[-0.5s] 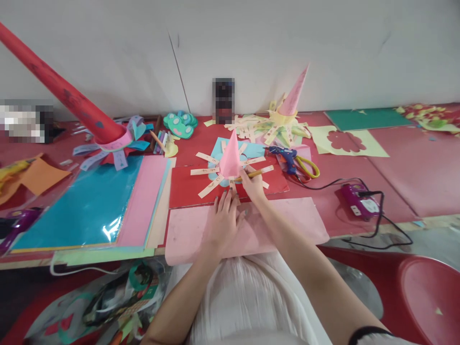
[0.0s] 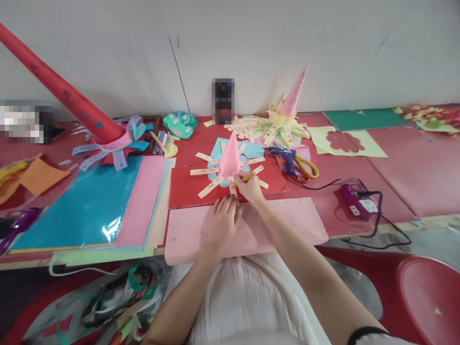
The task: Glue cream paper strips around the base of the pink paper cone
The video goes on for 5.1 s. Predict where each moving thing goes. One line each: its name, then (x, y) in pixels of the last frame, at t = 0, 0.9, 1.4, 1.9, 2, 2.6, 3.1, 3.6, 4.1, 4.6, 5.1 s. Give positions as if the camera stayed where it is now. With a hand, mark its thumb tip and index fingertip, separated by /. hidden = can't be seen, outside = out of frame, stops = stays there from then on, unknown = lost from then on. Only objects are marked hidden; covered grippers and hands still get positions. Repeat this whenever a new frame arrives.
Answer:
yellow pen: (247, 177) (246, 178) (245, 178) (283, 168) (285, 168) (286, 171) (279, 169) (281, 170) (265, 170) (272, 167) (269, 166)
right hand: (235, 174)/(243, 183) (235, 176)/(240, 184) (236, 176)/(241, 184) (273, 156)/(271, 169) (281, 154)/(276, 166) (275, 155)/(275, 163) (267, 154)/(267, 163) (266, 156)/(267, 162) (264, 158)/(260, 157) (277, 159)/(278, 152) (265, 156)/(267, 153)

